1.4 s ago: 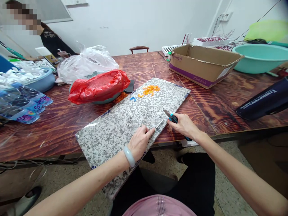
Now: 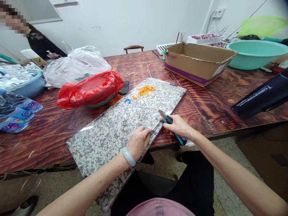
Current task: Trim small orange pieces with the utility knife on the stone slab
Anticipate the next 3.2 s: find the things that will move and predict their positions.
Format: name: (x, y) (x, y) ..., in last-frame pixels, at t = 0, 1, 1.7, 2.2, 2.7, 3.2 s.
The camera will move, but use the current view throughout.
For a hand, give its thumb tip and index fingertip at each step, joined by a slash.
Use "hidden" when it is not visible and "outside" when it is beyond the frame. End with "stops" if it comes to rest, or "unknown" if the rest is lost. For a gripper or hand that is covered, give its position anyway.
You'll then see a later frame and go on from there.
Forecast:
black and teal utility knife: (170, 122) (166, 133) (163, 136) (161, 135) (159, 134) (166, 139)
left hand: (151, 133)/(153, 133) (148, 134)/(150, 135) (148, 134)/(150, 135) (149, 134)/(150, 135) (148, 136)/(148, 137) (141, 135)/(142, 136)
right hand: (164, 125)/(160, 122) (161, 134)/(164, 136) (160, 139)/(164, 138) (162, 139)/(164, 138) (159, 137)/(161, 136) (164, 144)/(167, 142)

